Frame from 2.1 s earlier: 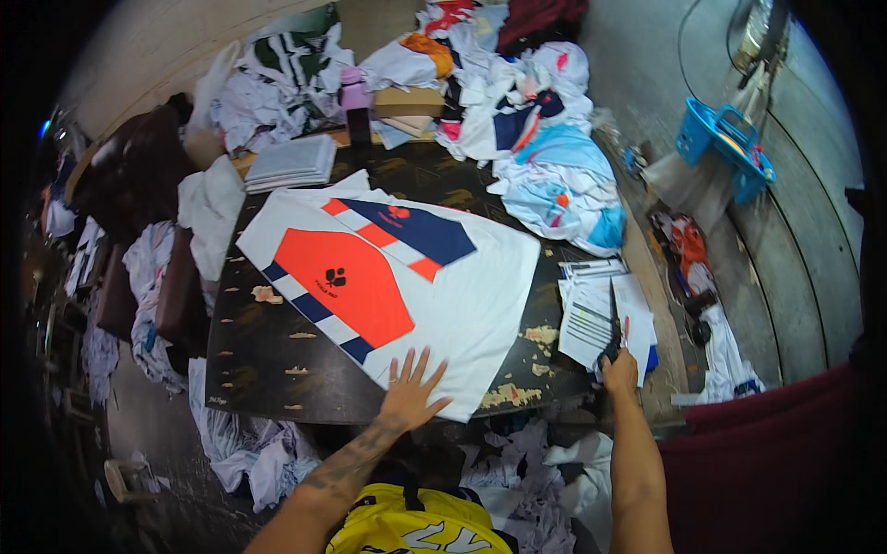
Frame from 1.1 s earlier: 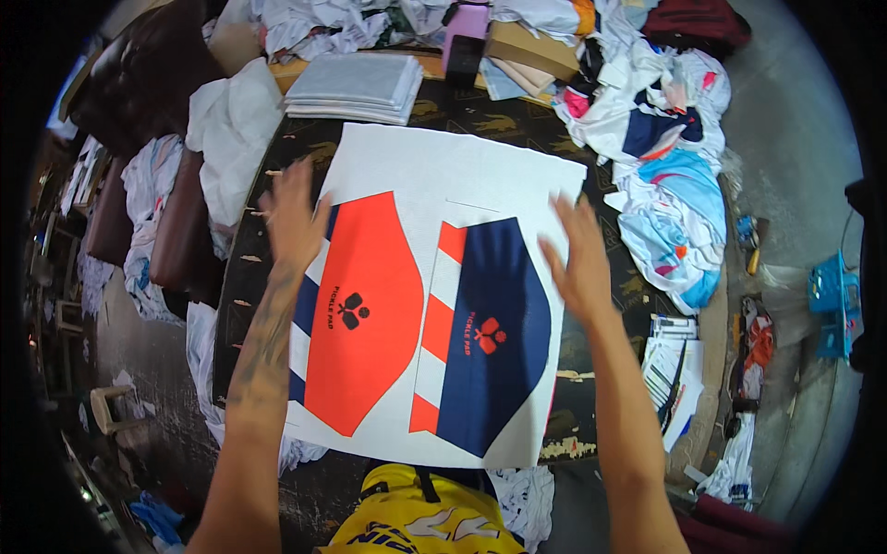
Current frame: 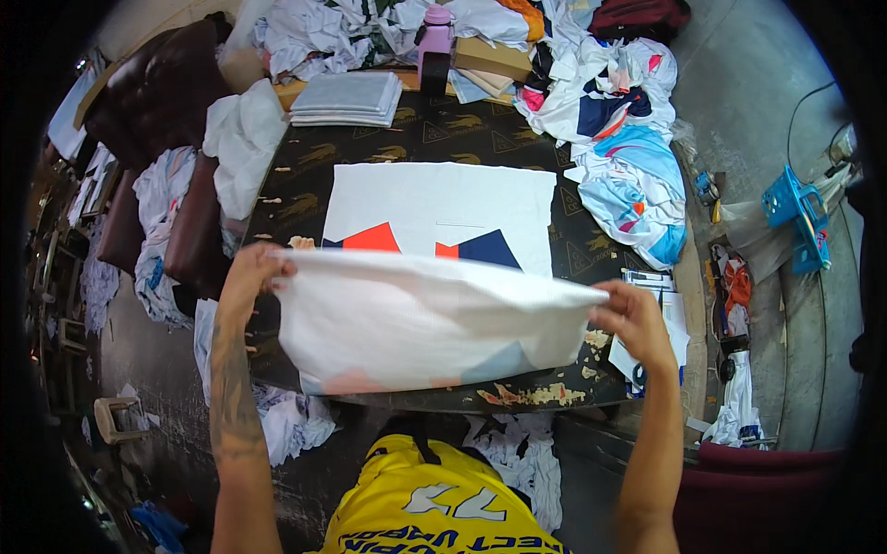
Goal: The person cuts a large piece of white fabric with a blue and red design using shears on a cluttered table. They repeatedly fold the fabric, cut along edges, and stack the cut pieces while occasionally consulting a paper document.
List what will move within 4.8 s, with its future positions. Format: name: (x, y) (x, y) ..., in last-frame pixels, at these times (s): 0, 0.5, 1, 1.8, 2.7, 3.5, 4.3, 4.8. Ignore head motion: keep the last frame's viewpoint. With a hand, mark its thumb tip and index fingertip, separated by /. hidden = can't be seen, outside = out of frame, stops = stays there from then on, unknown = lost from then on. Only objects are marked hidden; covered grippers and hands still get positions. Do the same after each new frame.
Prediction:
large dark-handled shears: (639, 371) (639, 371) (639, 371) (639, 371) (503, 482) (438, 406) (444, 295) (456, 246)
white fabric with orange sleeve print: (437, 291) (436, 261) (436, 254) (437, 281) (437, 281) (432, 287) (427, 263) (391, 271)
left hand: (281, 259)/(284, 258) (342, 177)/(334, 177) (349, 174)/(339, 162) (333, 372)/(318, 352) (411, 383)/(403, 370) (402, 384)/(404, 374) (405, 391)/(407, 381) (407, 365)/(411, 352)
right hand: (590, 313)/(588, 304) (549, 201)/(557, 211) (544, 195)/(553, 199) (625, 362)/(640, 353) (490, 497)/(496, 492) (413, 423)/(423, 447) (423, 309)/(437, 342) (447, 253)/(460, 280)

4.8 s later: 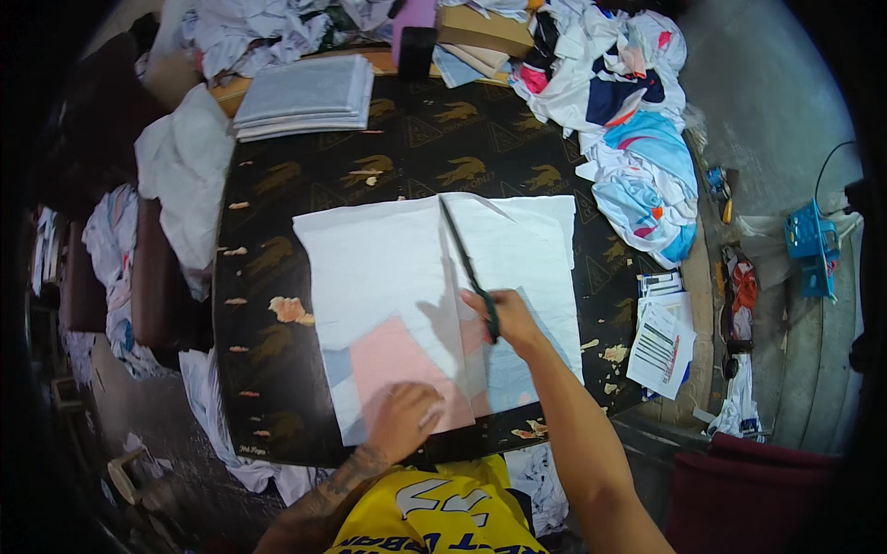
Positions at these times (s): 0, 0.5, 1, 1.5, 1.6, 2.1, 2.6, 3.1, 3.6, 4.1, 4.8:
large dark-handled shears: (475, 288) (609, 369) stops
white fabric with orange sleeve print: (402, 319) (402, 319) (376, 364) (375, 352) (372, 352) (379, 387) (595, 339) (527, 302) (521, 316) (518, 308) (526, 304)
left hand: (435, 417)/(437, 403) (375, 275)/(370, 245) (338, 378)/(320, 353) (367, 269)/(365, 238) (357, 289)/(346, 256) (333, 471)/(307, 456) (511, 191)/(461, 135) (466, 381)/(445, 364) (460, 402)/(438, 384) (513, 240)/(516, 239) (441, 403)/(434, 412)
right hand: (464, 294)/(479, 319) (597, 395)/(610, 392) (502, 431)/(505, 418) (455, 434)/(468, 440) (454, 435)/(468, 439) (470, 450)/(485, 429) (687, 224)/(699, 179) (569, 353)/(582, 324) (555, 377)/(556, 368) (545, 404)/(544, 395) (561, 360)/(569, 370)

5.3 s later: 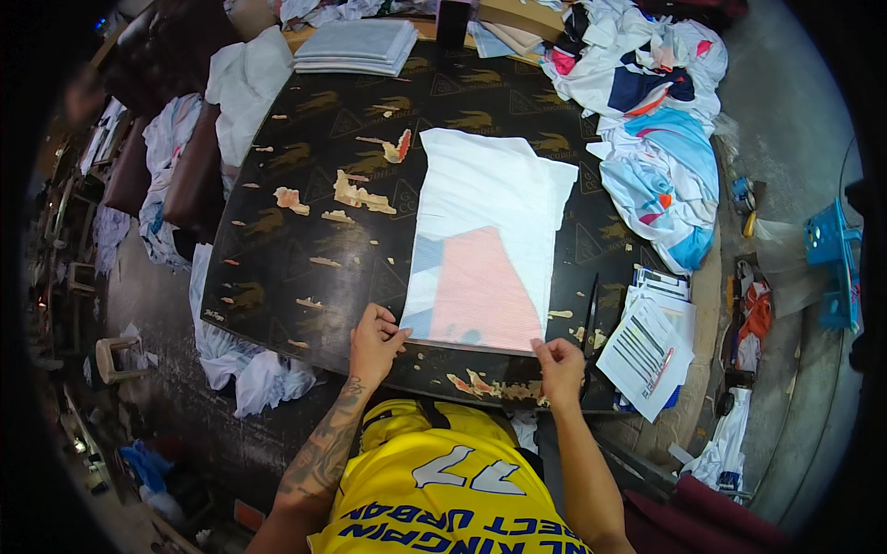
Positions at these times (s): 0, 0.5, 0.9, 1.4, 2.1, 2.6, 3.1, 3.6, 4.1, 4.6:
large dark-handled shears: (588, 339) (588, 339) (588, 339) (588, 339) (588, 339) (588, 339) (577, 379) (497, 461) (497, 425) (498, 425)
white fabric with orange sleeve print: (482, 247) (484, 250) (473, 240) (486, 246) (477, 267) stops
left hand: (406, 330)/(392, 325) (405, 338)/(394, 323) (513, 238)/(532, 231) (509, 242)/(518, 224) (393, 344)/(386, 331) (388, 333)/(378, 314) (488, 228)/(492, 215) (469, 376)/(470, 366) (473, 390)/(487, 373) (473, 393)/(483, 378)
right hand: (533, 337)/(540, 355) (526, 349)/(533, 365) (483, 357)/(494, 360) (521, 360)/(528, 373) (539, 349)/(558, 343) (557, 387)/(566, 380) (554, 403)/(568, 404) (461, 492)/(468, 495) (458, 453)/(464, 448) (457, 462)/(467, 471)

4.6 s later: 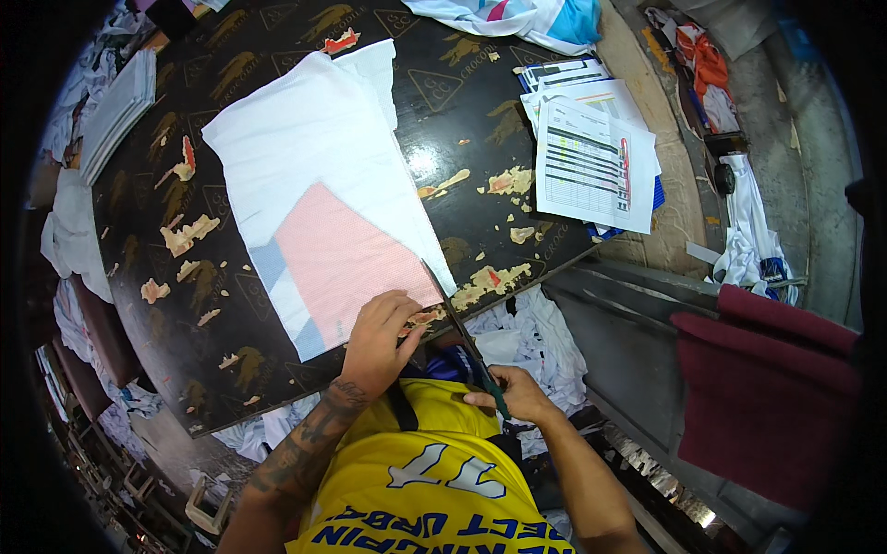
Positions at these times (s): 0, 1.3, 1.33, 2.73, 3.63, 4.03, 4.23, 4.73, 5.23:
large dark-handled shears: (471, 346) (418, 275) (416, 274) (388, 132) (364, 160) (515, 188) (505, 208) (505, 197) (496, 205)
white fabric with orange sleeve print: (322, 208) (322, 208) (322, 208) (322, 208) (333, 255) (344, 271) (336, 253) (373, 162) (517, 2)
white fabric offcut: hidden hidden hidden (288, 133) (308, 121) (548, 343) hidden hidden hidden
left hand: (421, 331)/(419, 310) (425, 340)/(426, 318) (425, 340)/(425, 317) (383, 247)/(356, 226) (330, 205)/(299, 186) (464, 354)/(468, 320) (367, 295)/(357, 278) (393, 156)/(367, 120) outside
right hand: (466, 399)/(485, 397) (431, 335)/(466, 328) (425, 331)/(460, 326) (430, 135)/(429, 109) (388, 212)/(429, 168) (498, 223)/(532, 227) (510, 246)/(531, 246) (511, 254)/(525, 231) (514, 264)/(525, 242)

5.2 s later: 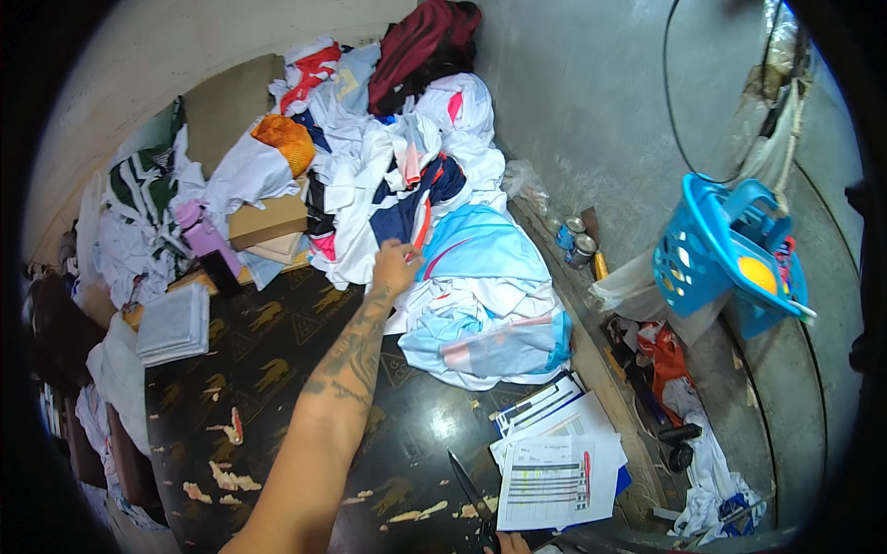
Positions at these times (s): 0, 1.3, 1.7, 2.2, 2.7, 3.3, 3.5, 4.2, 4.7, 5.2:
large dark-handled shears: (478, 506) (494, 513) (494, 513) (494, 513) (494, 513) (494, 513) (501, 504) outside outside outside
navy and white fabric with Pickle Pad logo: (399, 219) outside (127, 464) (256, 517) (273, 501) (283, 466) (291, 464) (302, 483) (304, 463) (315, 445)
right hand: (487, 549)/(499, 533) outside (111, 220)/(101, 199) (418, 539)/(384, 502) outside/(378, 532) (483, 544)/(510, 516) (511, 536)/(523, 521) outside outside outside

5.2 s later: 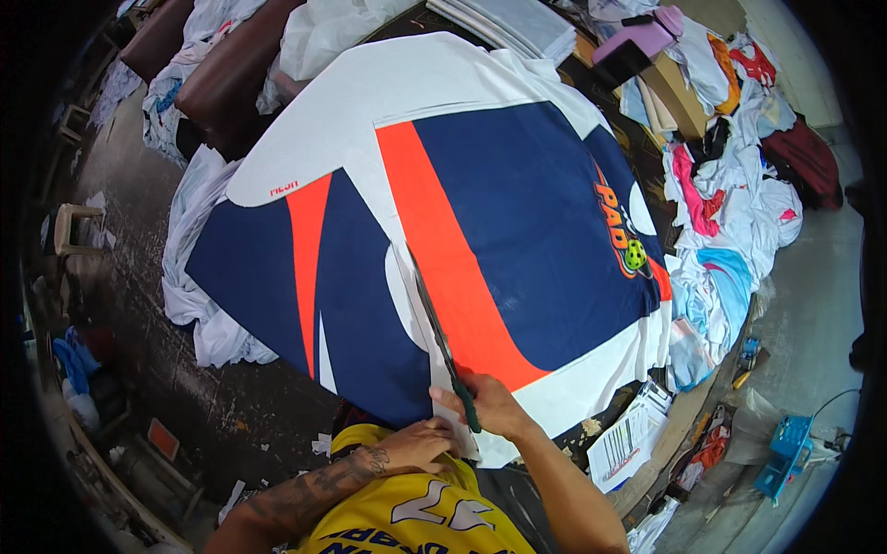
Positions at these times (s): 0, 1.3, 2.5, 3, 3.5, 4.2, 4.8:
large dark-handled shears: (450, 367) (539, 350) (581, 443) (581, 443) (575, 453) (613, 475) (613, 475)
navy and white fabric with Pickle Pad logo: (478, 235) (669, 124) stops
navy fabric panel with orange stripes and white border: hidden (294, 287) (275, 376) (449, 292) (504, 299) stops
paper sheet with black-striped table: (624, 450) (624, 450) (624, 450) (624, 450) (624, 450) (592, 454) hidden
paper sheets with yellow-highlighted table: hidden hidden hidden hidden hidden (625, 371) (621, 432)
left hand: (448, 470)/(455, 453) (359, 231)/(350, 196) (223, 288)/(258, 208) (463, 272)/(471, 222) (601, 388)/(616, 368) (623, 334)/(622, 327) (632, 387)/(634, 382)
right hand: (427, 390)/(452, 395) (503, 360)/(521, 372) (370, 458)/(376, 409) (583, 431)/(594, 436) (576, 432)/(586, 432) (588, 479)/(590, 485) (605, 475)/(606, 477)

